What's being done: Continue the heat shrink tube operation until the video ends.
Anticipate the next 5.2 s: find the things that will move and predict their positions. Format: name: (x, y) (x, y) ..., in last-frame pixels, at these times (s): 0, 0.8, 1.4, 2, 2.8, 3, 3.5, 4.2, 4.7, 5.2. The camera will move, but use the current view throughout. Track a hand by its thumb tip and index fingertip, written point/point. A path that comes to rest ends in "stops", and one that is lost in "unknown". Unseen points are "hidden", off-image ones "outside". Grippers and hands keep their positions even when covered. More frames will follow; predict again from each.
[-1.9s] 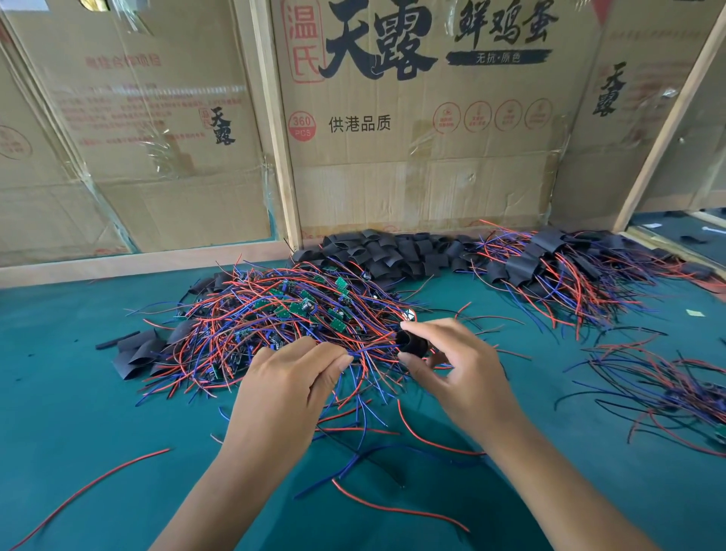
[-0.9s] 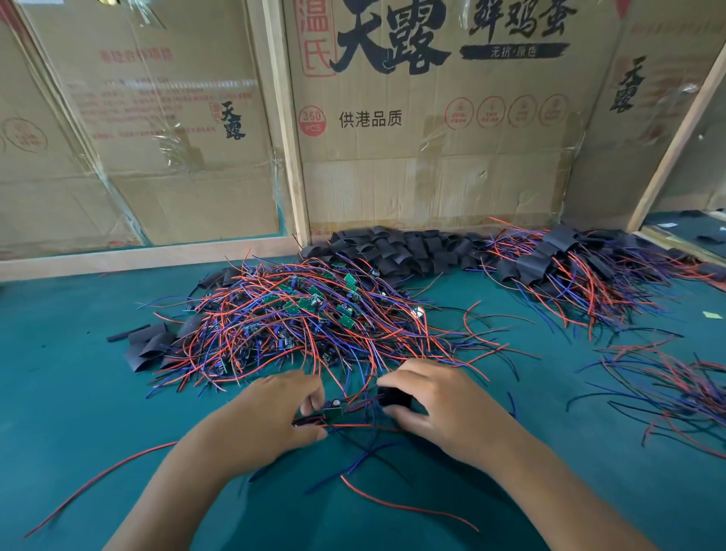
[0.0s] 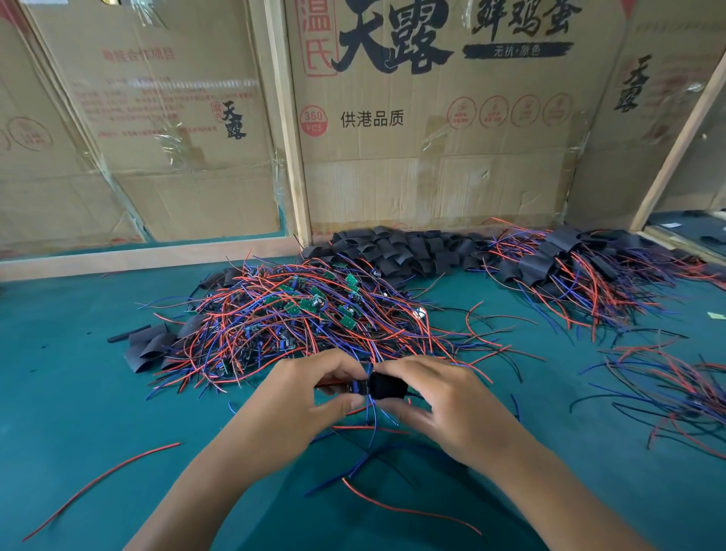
black heat shrink tube: (387, 386) (383, 391) (375, 399) (494, 249) hidden hidden hidden hidden hidden hidden
small circuit board with wires: (356, 387) (363, 392) (370, 399) (490, 249) hidden hidden hidden hidden hidden hidden
black heat shrink tube: hidden hidden hidden hidden hidden hidden hidden hidden (358, 334) (394, 342)
left hand: (364, 399)/(365, 384) (359, 393)/(365, 388) (360, 398)/(349, 386) (311, 349)/(305, 365) (330, 366)/(319, 379) (329, 369)/(319, 381) (341, 371)/(327, 380) (342, 373)/(330, 382) (373, 378)/(352, 336) (380, 399)/(375, 346)
right hand: (380, 401)/(376, 366) (376, 403)/(372, 369) (370, 413)/(370, 384) (486, 251)/(487, 240) (453, 248)/(456, 255) (436, 272)/(440, 280) (436, 291)/(444, 303) (423, 283)/(440, 269) (352, 341)/(355, 335) (383, 351)/(381, 353)

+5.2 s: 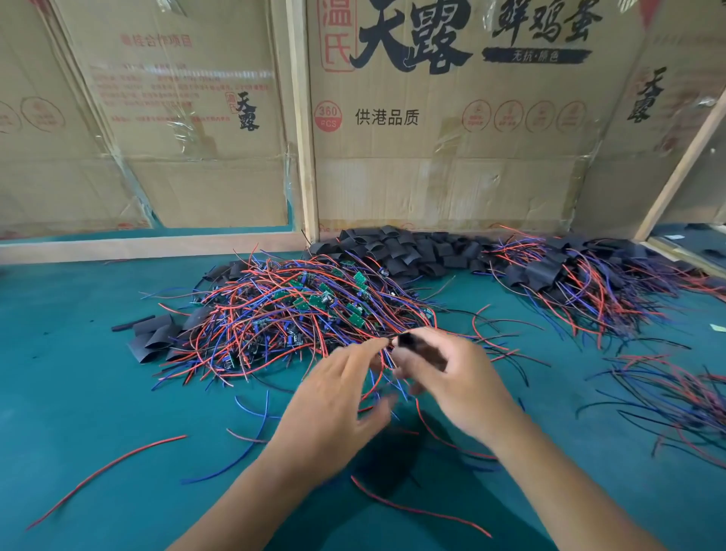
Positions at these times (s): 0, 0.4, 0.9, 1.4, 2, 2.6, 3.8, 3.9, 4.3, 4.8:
black heat shrink tube: (406, 342) (449, 319) (462, 315) (452, 324) (390, 374) (372, 382) (381, 378) (383, 378) (392, 373) (390, 380)
small circuit board with wires: hidden hidden (321, 276) (320, 414) (237, 340) (249, 343) (344, 386) (342, 388) (347, 374) (335, 384)
left hand: (390, 398)/(386, 345) (326, 312)/(332, 279) (347, 276)/(334, 269) (361, 423)/(335, 424) (271, 304)/(273, 332) (284, 308)/(281, 336) (357, 397)/(369, 366) (359, 398)/(365, 370) (360, 383)/(355, 372) (365, 381)/(356, 383)
right hand: (395, 351)/(392, 352) (439, 322)/(441, 329) (449, 318)/(454, 323) (437, 332)/(443, 332) (376, 392)/(384, 387) (367, 408)/(355, 387) (369, 393)/(364, 369) (369, 393)/(363, 369) (373, 386)/(372, 363) (376, 400)/(376, 371)

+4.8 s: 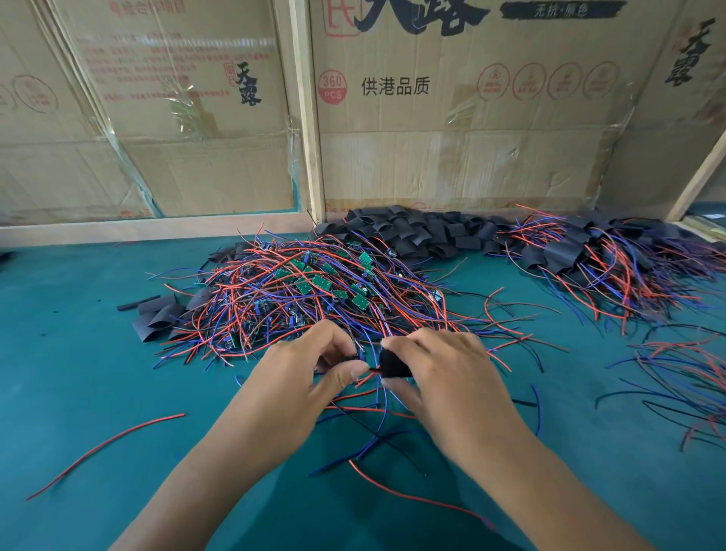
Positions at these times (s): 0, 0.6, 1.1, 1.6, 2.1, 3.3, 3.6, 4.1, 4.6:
black heat shrink tube: (394, 364) (391, 353) (390, 358) (392, 359) (385, 363) (385, 372) (382, 376) (530, 218) hidden
small circuit board with wires: (332, 366) (361, 352) (362, 354) (366, 358) (365, 361) (379, 372) (378, 375) (527, 218) hidden
left hand: (365, 363)/(355, 365) (358, 364)/(355, 355) (355, 368)/(358, 359) (359, 371)/(362, 363) (356, 371)/(359, 358) (356, 368)/(374, 370) (358, 359)/(364, 367) (308, 335)/(305, 347) (317, 329)/(312, 343)
right hand: (378, 384)/(379, 354) (378, 372)/(378, 347) (377, 376)/(376, 347) (373, 377)/(376, 351) (371, 381)/(369, 346) (379, 382)/(381, 371) (378, 385)/(382, 373) (528, 225)/(533, 213) (572, 215)/(570, 214)

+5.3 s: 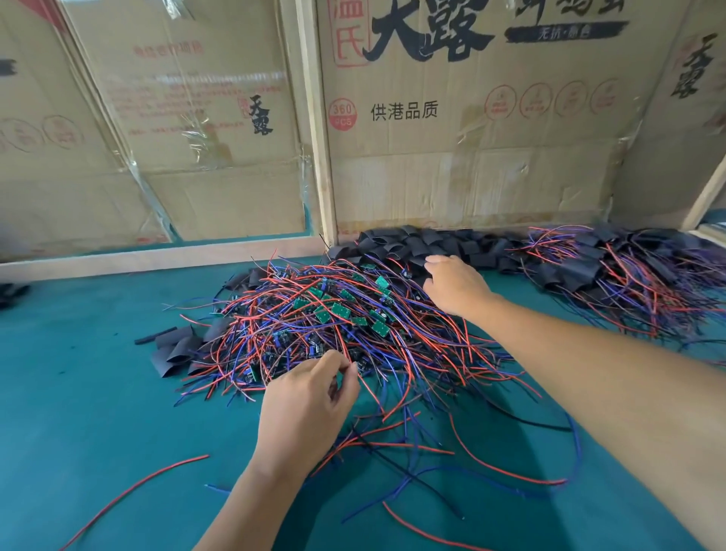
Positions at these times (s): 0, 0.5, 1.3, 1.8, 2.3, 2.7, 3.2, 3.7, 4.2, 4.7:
black heat shrink tube: hidden (394, 323) (430, 374) (459, 347) (484, 335) (487, 335) (476, 342) (482, 341) (447, 347) (462, 356)
small circuit board with wires: hidden hidden hidden (347, 288) (367, 253) (356, 216) (349, 317) (353, 321) (539, 293) outside
left hand: (353, 367)/(347, 380) (391, 383)/(363, 327) (392, 377)/(392, 388) (348, 319)/(348, 297) (386, 258)/(368, 240) (367, 216)/(366, 230) (336, 308)/(368, 298) (346, 310)/(373, 300) (553, 263)/(555, 285) unknown
right hand: (433, 277)/(431, 272) (439, 350)/(412, 348) (420, 395)/(421, 354) (449, 359)/(457, 320) (470, 342)/(486, 312) (475, 343)/(486, 315) (464, 349)/(472, 326) (465, 346)/(478, 326) (463, 387)/(459, 370) (448, 362)/(456, 342)

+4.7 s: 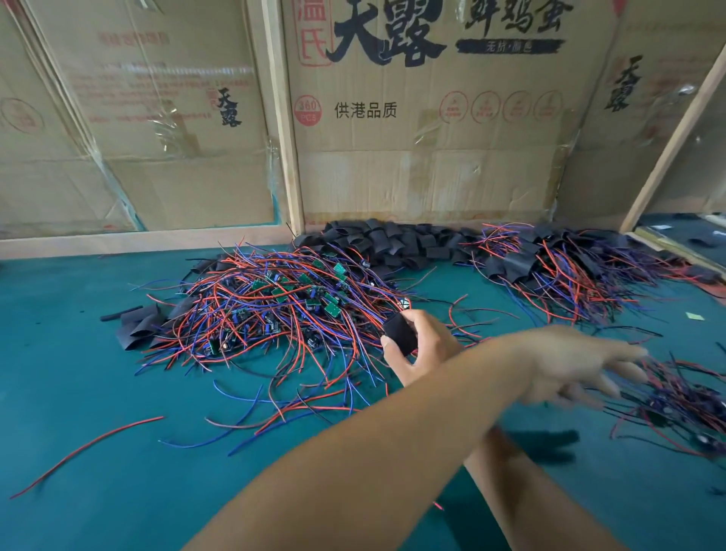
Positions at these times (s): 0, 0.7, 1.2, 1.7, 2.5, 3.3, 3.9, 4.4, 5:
black heat shrink tube: (399, 333) (405, 330) (460, 301) (383, 335) (386, 331) (364, 336) (363, 343) (363, 347) (359, 353)
small circuit board with wires: hidden (331, 282) (289, 255) (242, 315) (254, 335) (318, 360) (331, 342) (340, 348) (341, 354)
right hand: (386, 338)/(396, 321) (391, 333)/(404, 317) (445, 303)/(460, 291) (372, 349)/(375, 323) (368, 342)/(382, 331) (360, 349)/(360, 311) (357, 357)/(350, 320) (357, 362)/(352, 323) (352, 367)/(349, 328)

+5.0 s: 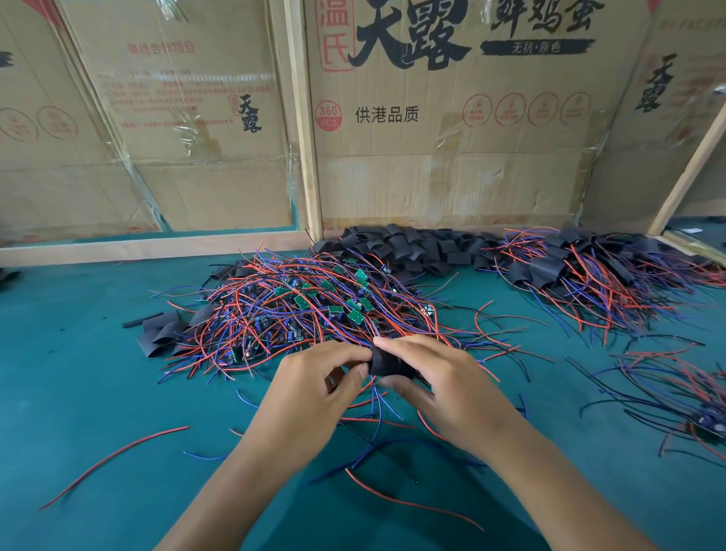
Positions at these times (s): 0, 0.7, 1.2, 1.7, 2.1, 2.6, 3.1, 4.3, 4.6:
black heat shrink tube: (390, 362) (390, 368) (495, 252) (528, 247) (554, 242) stops
small circuit board with wires: (372, 364) (383, 368) (493, 252) hidden hidden hidden hidden hidden hidden
black heat shrink tube: hidden hidden hidden hidden hidden (438, 260) (367, 353) (381, 345) (393, 340)
left hand: (362, 367)/(380, 368) (364, 375)/(390, 367) (358, 368)/(349, 340) (353, 370)/(353, 359) (357, 369)/(357, 369) (359, 372)/(358, 370) (379, 361)/(366, 340) (367, 360)/(368, 315) (387, 392)/(379, 333)
right hand: (383, 377)/(378, 337) (382, 383)/(374, 351) (494, 262)/(503, 245) (547, 248)/(558, 246) (443, 275)/(447, 291) (431, 259)/(444, 270) (386, 347)/(371, 353) (387, 349)/(376, 345) (390, 342)/(380, 340)

